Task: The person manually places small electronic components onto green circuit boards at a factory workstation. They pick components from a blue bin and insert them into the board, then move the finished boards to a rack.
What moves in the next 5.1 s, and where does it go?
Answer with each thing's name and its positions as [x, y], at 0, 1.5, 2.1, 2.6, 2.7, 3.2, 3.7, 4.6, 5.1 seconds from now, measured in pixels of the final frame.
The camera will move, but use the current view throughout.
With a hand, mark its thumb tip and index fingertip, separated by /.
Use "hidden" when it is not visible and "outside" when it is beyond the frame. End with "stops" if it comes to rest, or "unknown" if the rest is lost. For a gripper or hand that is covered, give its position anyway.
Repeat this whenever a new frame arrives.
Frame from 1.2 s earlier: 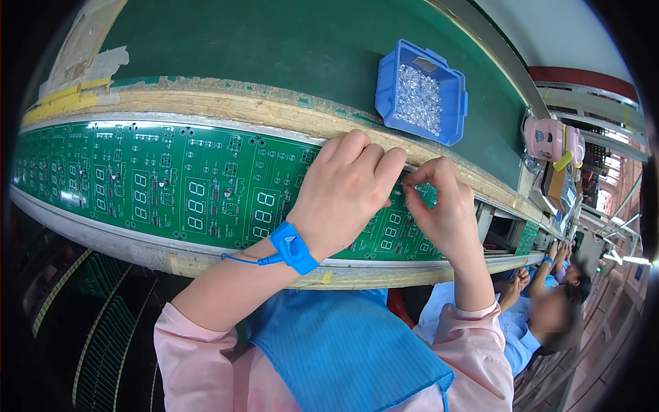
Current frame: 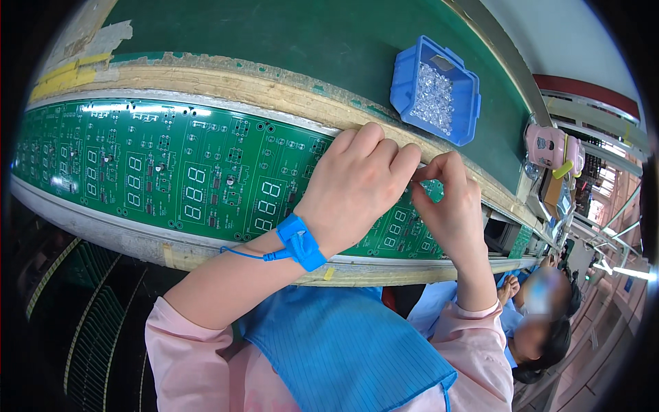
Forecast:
green circuit board: [397, 218] [402, 214] [424, 222] stops
small clear LED: hidden hidden [434, 87] [452, 222] [454, 225] [448, 234] [422, 178] [407, 175] [408, 175]
small clear LED: hidden hidden hidden hidden hidden hidden [422, 181] [393, 182] [394, 180]
left hand: [384, 196]/[406, 154] [371, 215]/[415, 155] [425, 110]/[433, 102] [395, 91]/[395, 87] [395, 92]/[394, 88] [413, 100]/[423, 95] [401, 178]/[421, 172] [382, 180]/[393, 175] unknown
right hand: [421, 186]/[431, 173] [463, 135]/[466, 127] [445, 108]/[441, 95] [455, 226]/[450, 209] [456, 233]/[454, 217] [448, 241]/[453, 236] [425, 191]/[429, 176] [411, 187]/[413, 173] [412, 186]/[414, 172]

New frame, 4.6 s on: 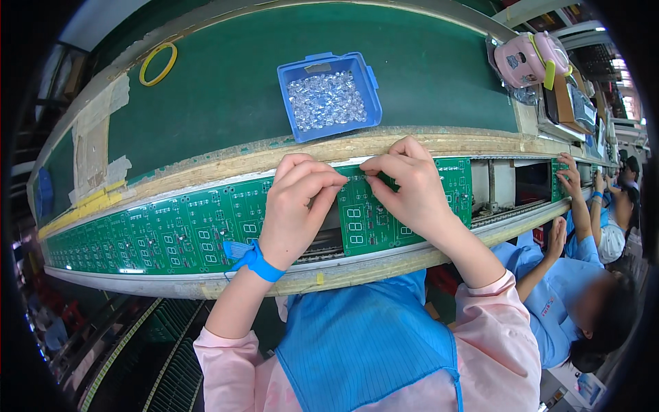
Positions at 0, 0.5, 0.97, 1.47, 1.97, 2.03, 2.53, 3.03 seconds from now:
right hand: [375, 180]/[366, 168] [376, 178]/[367, 167] [379, 183]/[377, 177] [346, 107]/[347, 103] [330, 123]/[333, 117] stops

